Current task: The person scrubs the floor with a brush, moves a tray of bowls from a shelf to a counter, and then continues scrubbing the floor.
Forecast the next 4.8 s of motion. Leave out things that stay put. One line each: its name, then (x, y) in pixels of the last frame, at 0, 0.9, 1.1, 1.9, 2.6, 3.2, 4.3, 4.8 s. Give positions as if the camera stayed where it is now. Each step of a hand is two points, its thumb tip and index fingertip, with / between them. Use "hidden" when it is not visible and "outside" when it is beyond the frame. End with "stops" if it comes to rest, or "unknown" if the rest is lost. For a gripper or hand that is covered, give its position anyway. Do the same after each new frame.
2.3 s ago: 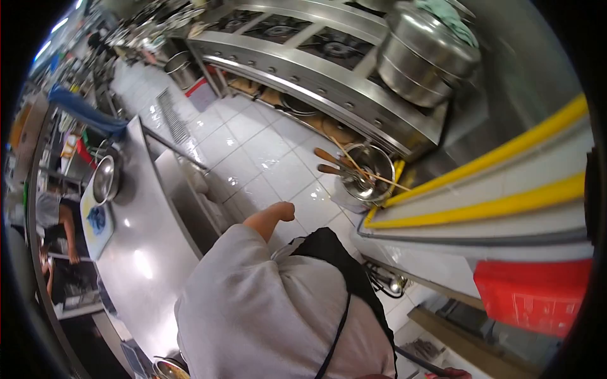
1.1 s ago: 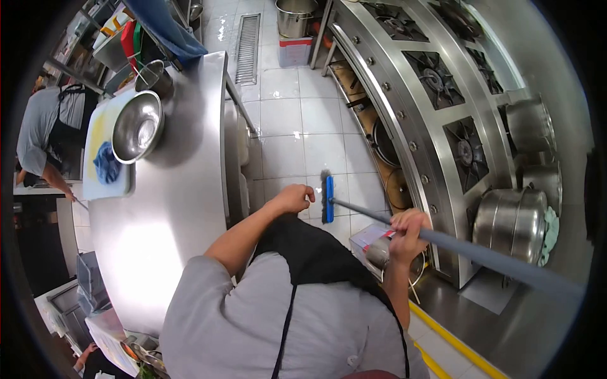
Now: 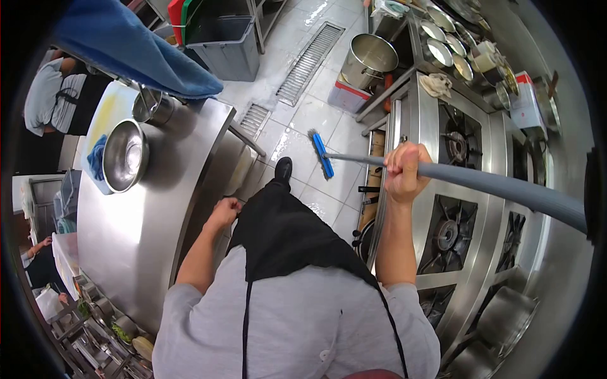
long-handled blue floor brush: (379, 162) outside outside outside outside outside outside outside
left hand: (236, 212)/(239, 210) (272, 89)/(271, 91) (248, 95)/(247, 99) (285, 0)/(278, 6) outside outside outside outside
right hand: (413, 150)/(405, 163) outside outside outside outside outside outside outside

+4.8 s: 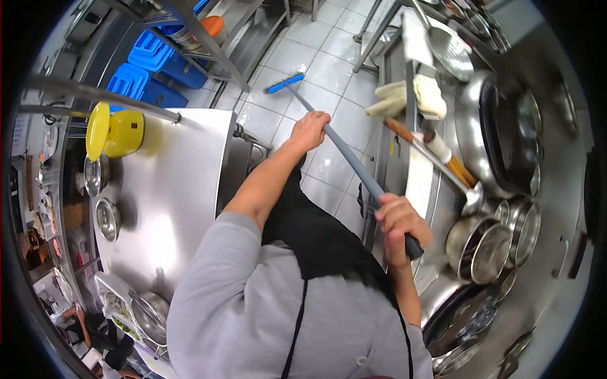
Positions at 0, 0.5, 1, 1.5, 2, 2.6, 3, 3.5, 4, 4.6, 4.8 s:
long-handled blue floor brush: (343, 148) (339, 67) (356, 30) (361, 7) outside outside outside (349, 18) (347, 32) (333, 26) (340, 46)
left hand: (320, 128)/(325, 122) (334, 86)/(336, 78) (355, 59)/(357, 52) (354, 26)/(350, 24) (364, 5)/(363, 3) (358, 7)/(363, 6) (346, 1)/outside (341, 48)/(340, 47) (336, 69)/(340, 66) (321, 53)/(324, 54) (324, 84)/(328, 87)
right hand: (382, 233)/(388, 232) (373, 55)/(384, 68) outside/(403, 9) outside outside outside outside outside outside outside outside

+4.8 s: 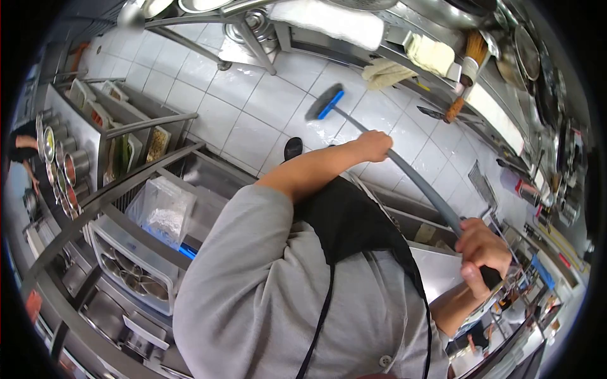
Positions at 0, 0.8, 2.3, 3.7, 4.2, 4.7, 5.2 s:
long-handled blue floor brush: (400, 163) (457, 190) (452, 196) (377, 111) (338, 47) (358, 53) outside
left hand: (378, 155)/(380, 150) (422, 175)/(415, 171) (409, 178)/(403, 169) (177, 81)/(178, 78) (156, 21)/(167, 21) (173, 19)/(174, 18) (175, 20)/(177, 18)
right hand: (465, 275)/(473, 269) (484, 274)/(487, 274) (474, 325)/(470, 304) (489, 114)/(468, 139) (428, 31)/(421, 49) (465, 43)/(452, 55) outside

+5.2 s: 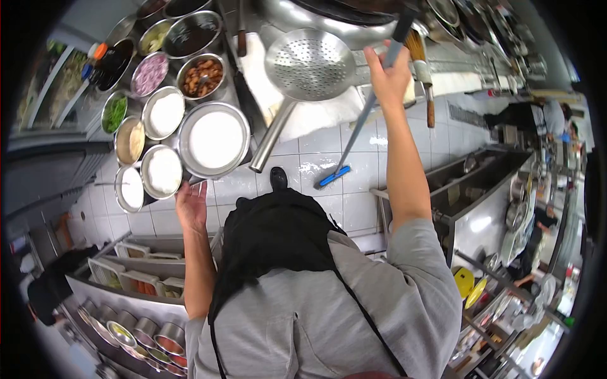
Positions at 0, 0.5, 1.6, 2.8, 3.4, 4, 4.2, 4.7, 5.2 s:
long-handled blue floor brush: (365, 114) (351, 124) (346, 120) stops
left hand: (185, 184)/(184, 180) (153, 206)/(160, 200) (156, 194)/(158, 193) (164, 191)/(158, 188) (165, 191)/(160, 188) (165, 193)/(160, 185) (162, 193)/(157, 187) (146, 207)/(143, 201) (129, 212)/(127, 209)
right hand: (367, 51)/(387, 47) (362, 110)/(388, 98) (262, 146)/(250, 155) (258, 146)/(248, 156) (258, 146)/(244, 152) (257, 147)/(246, 147) (251, 149)/(241, 147) (222, 178)/(217, 174) (195, 219)/(200, 201)

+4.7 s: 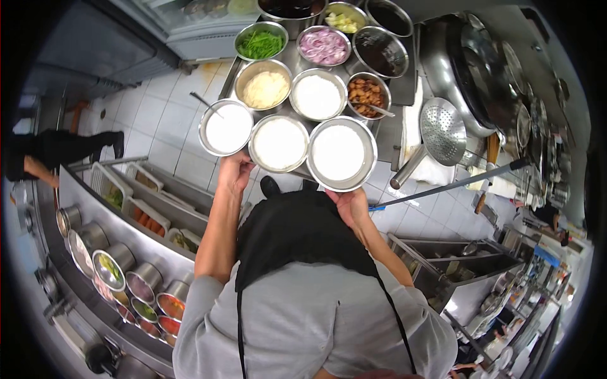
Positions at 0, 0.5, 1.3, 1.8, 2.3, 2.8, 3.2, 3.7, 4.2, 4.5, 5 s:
steel stand with ingredient bowls: (318, 78) (318, 78) (318, 78) (292, 60) (268, 69) (264, 64) (266, 67) (275, 63) (271, 65) (267, 67) (262, 66)
left hand: (247, 155)/(245, 146) (215, 147)/(216, 143) (182, 136)/(189, 124) (222, 178)/(238, 173) (250, 183)/(260, 173) (237, 181)/(250, 172) (236, 182)/(252, 174) (207, 165)/(228, 149) (201, 162)/(227, 148) (198, 164)/(226, 151) (188, 157)/(215, 146)
right hand: (350, 177)/(341, 169) (313, 200)/(313, 183) (319, 152)/(315, 152) (396, 56)/(389, 58) (398, 36)/(382, 33) (399, 41)/(383, 39) (399, 40)/(384, 38) (398, 38)/(384, 38) (396, 35)/(395, 39) (395, 39)/(393, 38) (395, 46)/(396, 46)

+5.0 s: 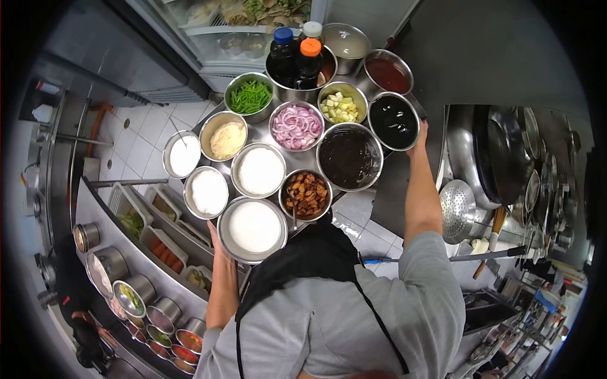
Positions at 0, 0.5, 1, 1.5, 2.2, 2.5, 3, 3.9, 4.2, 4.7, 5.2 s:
long-handled blue floor brush: (459, 259) (459, 259) (459, 259) (459, 259) (459, 259) (459, 259) (459, 259) (492, 254) (475, 276) (461, 242) (468, 217)
steel stand with ingredient bowls: (280, 150) (277, 147) (268, 149) (283, 139) (280, 146) (283, 146) (301, 142) (436, 198) stops
left hand: (206, 219)/(231, 210) (201, 201)/(227, 194) unknown
right hand: (418, 118)/(419, 115) (415, 132)/(415, 129) (416, 143)/(418, 140) (416, 146)/(418, 147) (409, 128)/(411, 128) (407, 123)/(408, 122) (410, 120)/(407, 119) (519, 246)/(513, 249) (519, 298)/(513, 292) (505, 276)/(500, 262) (498, 253)/(500, 250)

